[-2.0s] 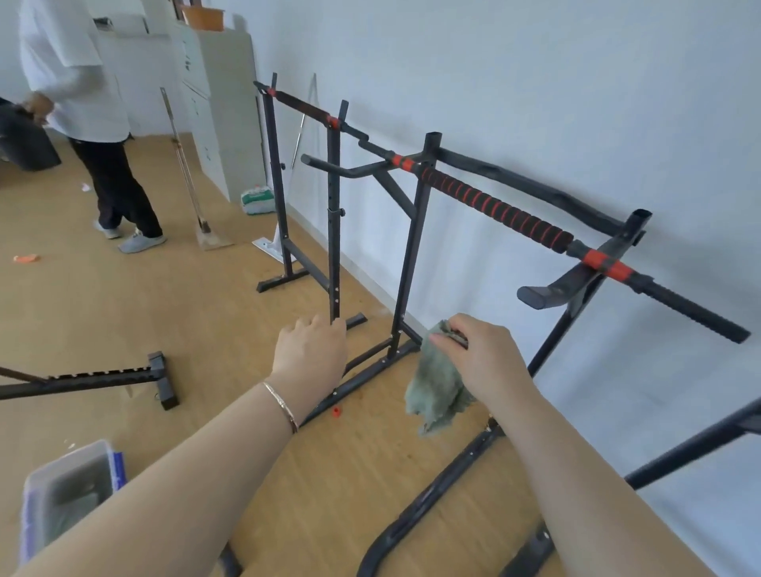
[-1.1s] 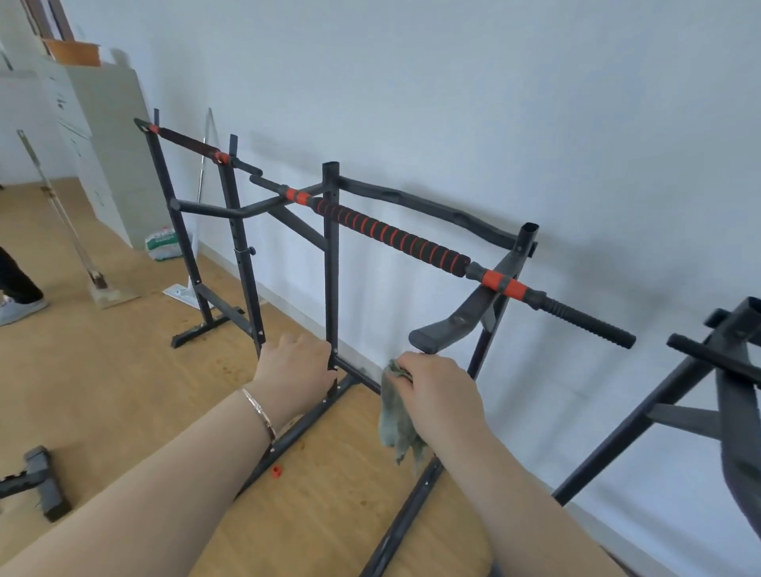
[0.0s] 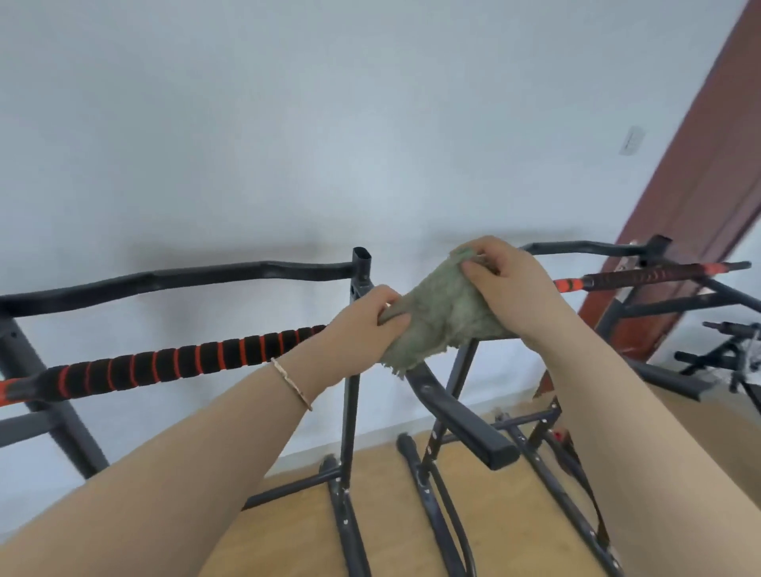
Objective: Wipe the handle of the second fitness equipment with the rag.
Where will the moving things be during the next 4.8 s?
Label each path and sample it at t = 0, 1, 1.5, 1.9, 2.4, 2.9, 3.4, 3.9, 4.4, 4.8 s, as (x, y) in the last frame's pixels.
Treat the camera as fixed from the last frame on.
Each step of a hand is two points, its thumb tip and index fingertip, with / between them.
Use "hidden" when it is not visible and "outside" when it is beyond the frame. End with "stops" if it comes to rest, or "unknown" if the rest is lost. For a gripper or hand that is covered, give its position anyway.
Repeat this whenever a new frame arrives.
gray-green rag: (442, 309) (482, 322) (472, 328) (490, 337) (459, 325) (474, 326) (450, 340) (459, 330) (477, 334) (455, 328)
black and red padded barbell bar: (208, 358) (208, 358) (256, 354) (252, 350) (253, 343) (249, 367) (243, 375) (240, 375) (240, 363) (236, 359)
left hand: (408, 315)/(407, 317) (485, 284)/(483, 267) (445, 325)/(422, 325) (445, 324)/(423, 322) (447, 325)/(423, 328) (442, 319)/(418, 322) (399, 324)/(409, 305) (393, 316)/(404, 296) (390, 314)/(408, 288) (388, 313)/(399, 310)
right hand: (467, 260)/(451, 255) (499, 338)/(517, 325) (454, 324)/(474, 317) (453, 333)/(471, 332) (452, 321)/(468, 320) (440, 299)/(456, 317) (447, 307)/(459, 322) (439, 299)/(459, 314) (455, 298)/(474, 314) (455, 308)/(465, 316)

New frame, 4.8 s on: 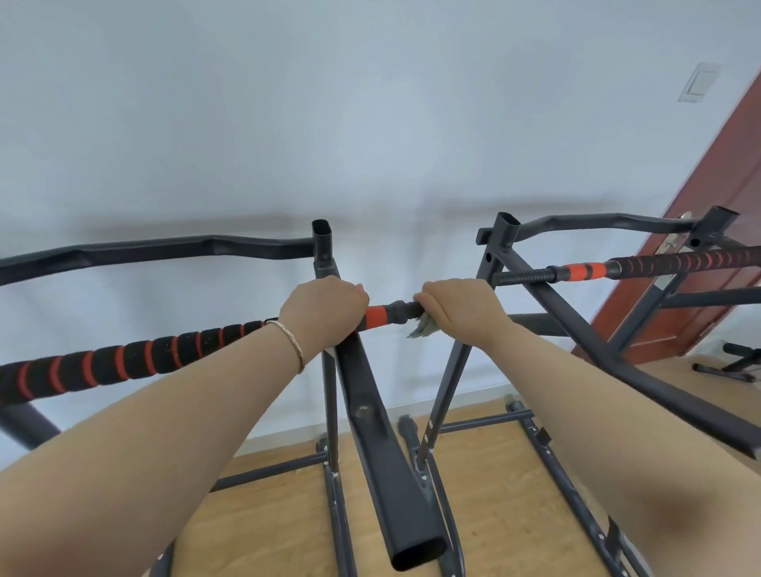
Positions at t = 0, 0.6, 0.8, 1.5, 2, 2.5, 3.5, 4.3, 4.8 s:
gray-green rag: (426, 325) (456, 318) (420, 326) (349, 339) (353, 342) (351, 319) (357, 320) (360, 329) (329, 309)
black and red padded barbell bar: (149, 357) (156, 355) (150, 354) (112, 376) (89, 366) (64, 347) (87, 361) (84, 373) (87, 375)
left hand: (333, 307)/(347, 302) (332, 309)/(346, 302) (332, 306)/(346, 301) (293, 324)/(297, 330) (290, 315)/(296, 314) (282, 298)/(284, 311) (293, 314)/(298, 310) (277, 320)/(284, 311) (209, 338)/(227, 327)
right hand: (424, 300)/(438, 310) (446, 289)/(461, 301) (417, 306)/(427, 309) (335, 296)/(356, 312) (316, 326)/(357, 317) (334, 311)/(361, 295) (341, 301)/(366, 304) (345, 304)/(357, 313) (330, 294)/(330, 298)

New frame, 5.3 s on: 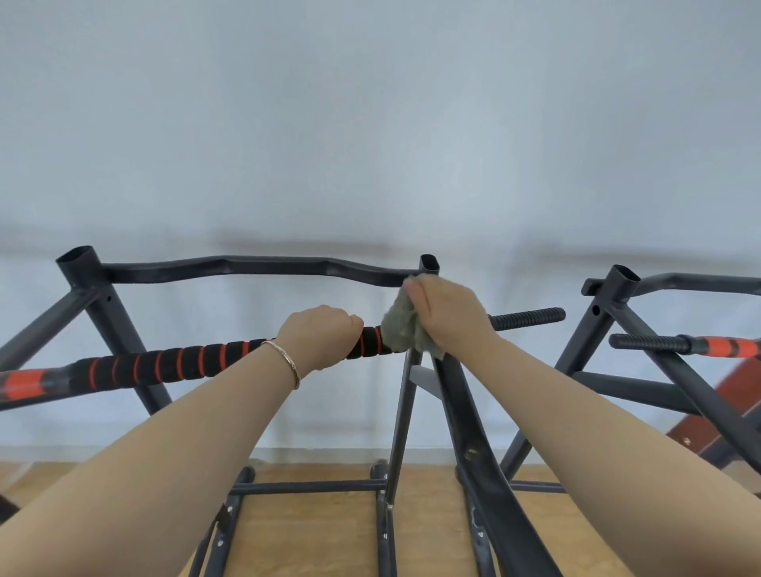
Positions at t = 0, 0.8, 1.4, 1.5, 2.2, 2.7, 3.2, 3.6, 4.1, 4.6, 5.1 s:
gray-green rag: (407, 324) (415, 341) (413, 302) (413, 305) (411, 354) (392, 345) (393, 345) (353, 336) (375, 352) (361, 331) (362, 331)
left hand: (326, 336)/(340, 331) (390, 317)/(385, 297) (377, 277)/(389, 282) (361, 292)/(388, 283) (357, 308)/(377, 302) (340, 332)/(348, 319) (319, 328)/(330, 322) (301, 325)/(293, 345) (287, 352)/(289, 346) (310, 319)/(313, 314) (340, 299)/(340, 306)
right hand: (412, 295)/(410, 292) (404, 361)/(415, 329) (445, 292)/(418, 286) (442, 294)/(423, 287) (420, 350)/(407, 338) (376, 361)/(402, 328) (380, 320)/(405, 323) (340, 343)/(366, 332) (352, 309)/(367, 331) (342, 270)/(356, 309) (372, 315)/(365, 297)

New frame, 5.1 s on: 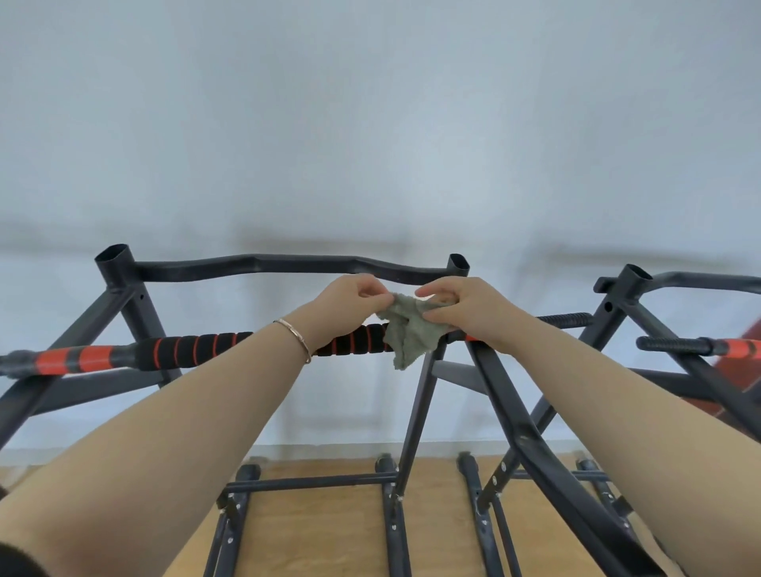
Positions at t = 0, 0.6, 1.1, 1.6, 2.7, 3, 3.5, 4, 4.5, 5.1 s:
gray-green rag: (413, 327) (371, 340) (367, 337) (373, 336) (392, 331) (380, 338) (343, 343) (359, 341) (342, 337) (320, 349)
black and red padded barbell bar: (297, 345) (297, 345) (297, 345) (297, 345) (309, 333) (311, 331) (313, 335) (303, 339) (300, 333) (287, 339)
left hand: (391, 297)/(390, 303) (355, 283)/(356, 274) (353, 285)/(356, 277) (359, 295)/(357, 276) (396, 342)/(381, 318) (405, 339)/(377, 327) (369, 326)/(339, 344) (376, 327)/(344, 329) (329, 324)/(327, 314) (319, 320)/(308, 322)
right hand: (424, 312)/(415, 295) (432, 302)/(412, 293) (397, 316)/(398, 321) (399, 312)/(386, 297) (417, 339)/(424, 325) (417, 335)/(431, 324) (419, 338)/(424, 321) (392, 303)/(409, 327) (401, 329)/(397, 317) (387, 324)/(394, 346)

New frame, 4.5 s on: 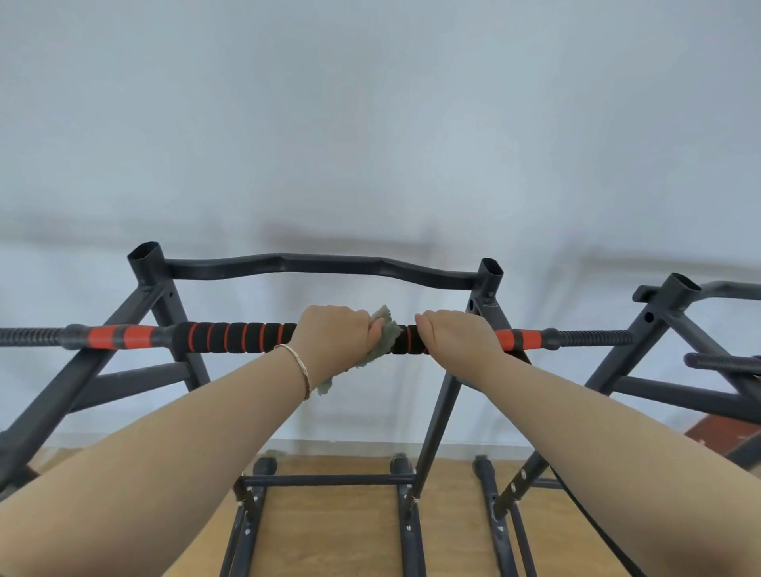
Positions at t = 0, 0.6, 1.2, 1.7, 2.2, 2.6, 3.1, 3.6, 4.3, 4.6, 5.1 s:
gray-green rag: (371, 343) (349, 355) (357, 347) (359, 350) (350, 347) (331, 353) (326, 350) (312, 345) (283, 358) (283, 350) (271, 354)
black and red padded barbell bar: (329, 338) (315, 345) (310, 347) (315, 352) (316, 351) (318, 350) (318, 347) (325, 348) stops
left hand: (359, 329)/(356, 319) (349, 325)/(336, 326) (337, 335)/(340, 339) (350, 336)/(339, 340) (336, 329)/(315, 340) (330, 323)/(307, 339) (322, 324)/(305, 334) (304, 337)/(289, 330) (295, 316)/(279, 299) (241, 312)/(216, 283) (221, 314)/(227, 305)
right hand: (432, 336)/(427, 323) (419, 331)/(425, 354) (405, 324)/(416, 352) (388, 338)/(391, 361) (380, 323)/(395, 349) (386, 329)/(403, 358) (374, 316)/(394, 341) (356, 322)/(371, 349) (316, 323)/(317, 327) (345, 289)/(342, 286) (309, 299)/(322, 299)

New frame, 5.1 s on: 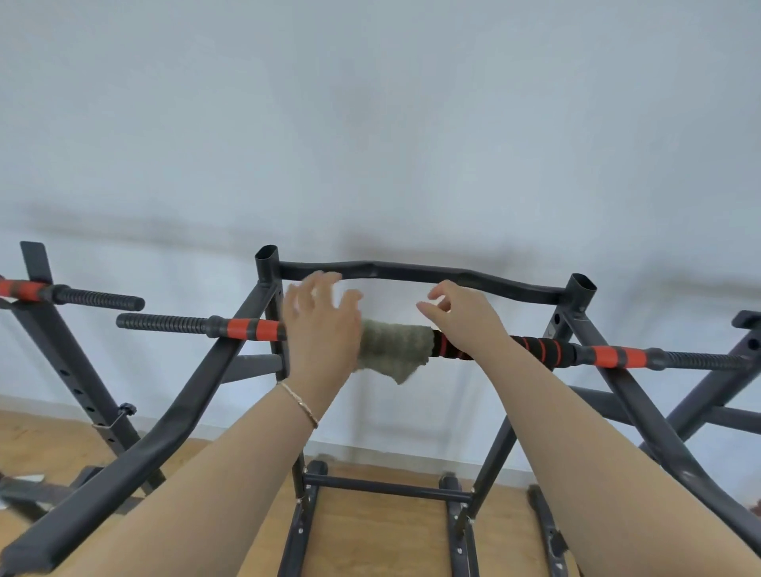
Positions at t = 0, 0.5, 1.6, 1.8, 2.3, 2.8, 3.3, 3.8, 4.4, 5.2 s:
gray-green rag: (388, 347) (382, 354) (362, 342) (359, 342) (350, 343) (351, 345) (343, 344) (318, 339) (313, 337) (302, 343)
left hand: (347, 308)/(351, 301) (403, 324)/(380, 330) (389, 323)/(370, 333) (392, 328)/(375, 329) (387, 330)/(380, 321) (383, 326)/(356, 331) (361, 316)/(325, 339) (378, 331)/(354, 336) (353, 328)/(348, 326) (343, 320)/(324, 335)
right hand: (421, 300)/(429, 301) (459, 334)/(459, 330) (431, 325)/(446, 358) (430, 322)/(454, 347) (420, 325)/(449, 361) (425, 317)/(453, 342) (418, 328)/(445, 350) (424, 330)/(429, 335) (389, 317)/(419, 353) (380, 319)/(407, 347)

